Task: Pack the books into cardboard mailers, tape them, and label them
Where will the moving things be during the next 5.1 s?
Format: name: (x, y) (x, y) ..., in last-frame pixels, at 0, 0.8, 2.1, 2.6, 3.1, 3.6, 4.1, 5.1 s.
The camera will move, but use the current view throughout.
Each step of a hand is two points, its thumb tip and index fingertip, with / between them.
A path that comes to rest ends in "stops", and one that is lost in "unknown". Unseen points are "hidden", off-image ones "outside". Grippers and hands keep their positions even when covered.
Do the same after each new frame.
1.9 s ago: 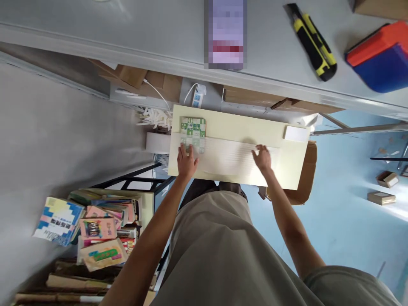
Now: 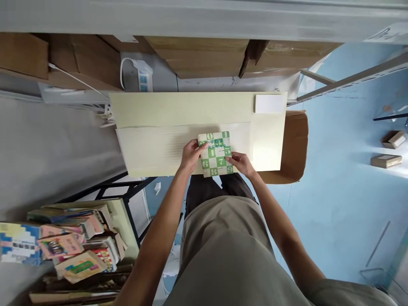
green and white checkered book: (215, 154) (211, 144) (211, 143) (209, 142) (200, 146) (183, 145) (206, 142) (205, 142)
white foam wrapping sheet: (182, 150) (182, 150) (171, 147) (165, 145) (158, 150) (157, 148) (171, 140) (193, 146)
left hand: (207, 143)/(203, 141) (202, 139)/(197, 135) (198, 143)/(196, 145) (222, 161)/(212, 145) (202, 163)/(198, 156) (192, 163)/(196, 166) (213, 160)/(217, 165) unknown
right hand: (225, 157)/(225, 160) (241, 142)/(245, 140) (214, 135)/(221, 141) (212, 136)/(218, 132) (197, 135)/(198, 130) (184, 139)/(184, 131) (206, 134)/(206, 126) outside

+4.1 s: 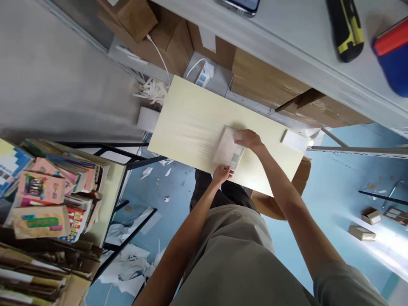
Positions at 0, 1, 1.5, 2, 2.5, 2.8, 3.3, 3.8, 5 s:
white foam wrapping sheet: (203, 134) (225, 146) (225, 146) (225, 146) (225, 146) (198, 136) (199, 137) (204, 139) (232, 153)
yellow and black utility knife: hidden (344, 1) (333, 36) (240, 152) (225, 139) (222, 139) (221, 136) (218, 148) (336, 46)
left hand: (229, 166)/(231, 172) outside/(329, 56) (228, 108)/(232, 113) (216, 149)/(222, 137) (217, 145)/(225, 134) (214, 144)/(224, 132) (212, 144)/(223, 131) (212, 144)/(223, 131) (296, 97)/(324, 54)
right hand: (234, 142)/(236, 136) (344, 3)/outside (324, 53)/(326, 45) (236, 154)/(242, 148) (220, 142)/(229, 136) (219, 142)/(228, 135) (220, 141)/(226, 131) (216, 154)/(221, 144) (321, 64)/(339, 50)

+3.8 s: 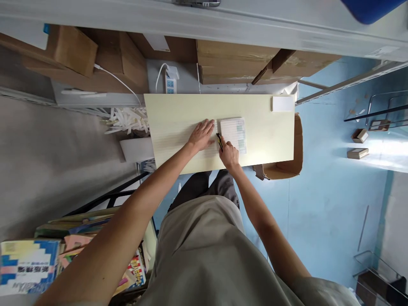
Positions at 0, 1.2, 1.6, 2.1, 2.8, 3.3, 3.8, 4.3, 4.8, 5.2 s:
green and white checkered book: (233, 136) (233, 136) (233, 136) (232, 137) (269, 126) (268, 123) (255, 127) (269, 133) (250, 132) (230, 132)
white foam wrapping sheet: (204, 140) (240, 140) (240, 140) (233, 137) (272, 127) (272, 123) (258, 127) (273, 133) (252, 132) (230, 132)
yellow and black utility knife: (221, 142) outside outside outside stops
left hand: (213, 141)/(216, 125) (288, 65)/(301, 14) (273, 68)/(277, 31) (226, 146)/(221, 139) (251, 131)/(248, 129) (275, 130)/(260, 126) (265, 144)/(261, 128) (261, 139)/(249, 131) (255, 141)/(244, 129) (232, 147)/(226, 142)
right hand: (222, 148)/(222, 137) (294, 22)/(305, 2) outside (238, 138)/(242, 140) (286, 126)/(271, 124) (286, 122)/(273, 115) (264, 125)/(256, 130) (297, 119)/(275, 126) (268, 125)/(263, 134) (243, 140)/(234, 137)

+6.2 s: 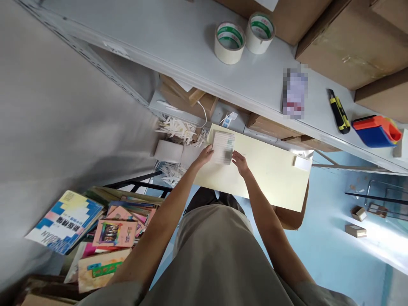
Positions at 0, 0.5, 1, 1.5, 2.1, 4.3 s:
brown cardboard mailer box: hidden hidden outside outside hidden (268, 183)
left hand: (218, 150)/(217, 145) (189, 208)/(192, 192) outside outside outside (266, 179)/(255, 173)
right hand: (231, 153)/(232, 152) (223, 188)/(227, 188) (168, 299)/(177, 274) outside outside unknown

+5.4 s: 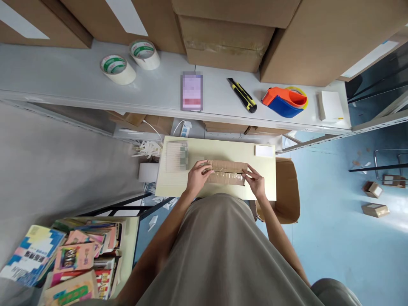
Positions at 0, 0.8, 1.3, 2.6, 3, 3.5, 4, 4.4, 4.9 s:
orange and blue tape dispenser: (284, 101) (284, 101) (284, 101) (221, 170) (206, 184) (213, 187) (196, 175) (197, 174) (198, 178)
left hand: (213, 169)/(212, 168) (212, 164)/(210, 164) (242, 138)/(240, 134) (199, 171)/(208, 168) (185, 171)/(193, 172) (180, 168)/(185, 172) (200, 164)/(201, 169) (207, 165)/(206, 169) (213, 184)/(212, 160)
right hand: (243, 175)/(241, 171) (242, 170)/(240, 169) (266, 143)/(266, 134) (218, 179)/(224, 175) (203, 194)/(215, 188) (201, 192)/(226, 196) (187, 177)/(212, 182) (191, 175)/(211, 181) (188, 181)/(212, 182)

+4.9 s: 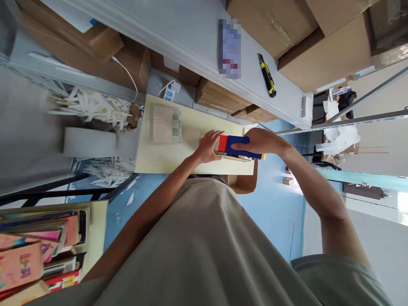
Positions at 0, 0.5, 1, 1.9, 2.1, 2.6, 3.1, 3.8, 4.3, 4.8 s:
brown cardboard mailer box: (224, 147) (224, 148) (229, 147) (232, 148) (234, 149) (232, 149) (234, 145) (271, 145) (247, 146) (240, 148)
orange and blue tape dispenser: (239, 146) (247, 149) (247, 150) (261, 154) (274, 155) (264, 155) (257, 151) (295, 89) (286, 94) (286, 94)
left hand: (222, 158)/(224, 134) (217, 151)/(219, 146) (214, 150)/(218, 142) (218, 142)/(215, 141) (220, 142)/(217, 142) (220, 143)/(216, 143) (223, 139)/(218, 140) (299, 113)/(313, 101) (231, 137)/(226, 130) (223, 143)/(221, 146)
right hand: (228, 148)/(248, 152) (237, 152)/(256, 155) (240, 151)/(250, 154) (257, 153)/(260, 156) (269, 155)/(278, 160) (262, 155)/(266, 157) (255, 152)/(256, 153) (291, 101)/(293, 92) (269, 130)/(270, 121) (249, 149)/(244, 147)

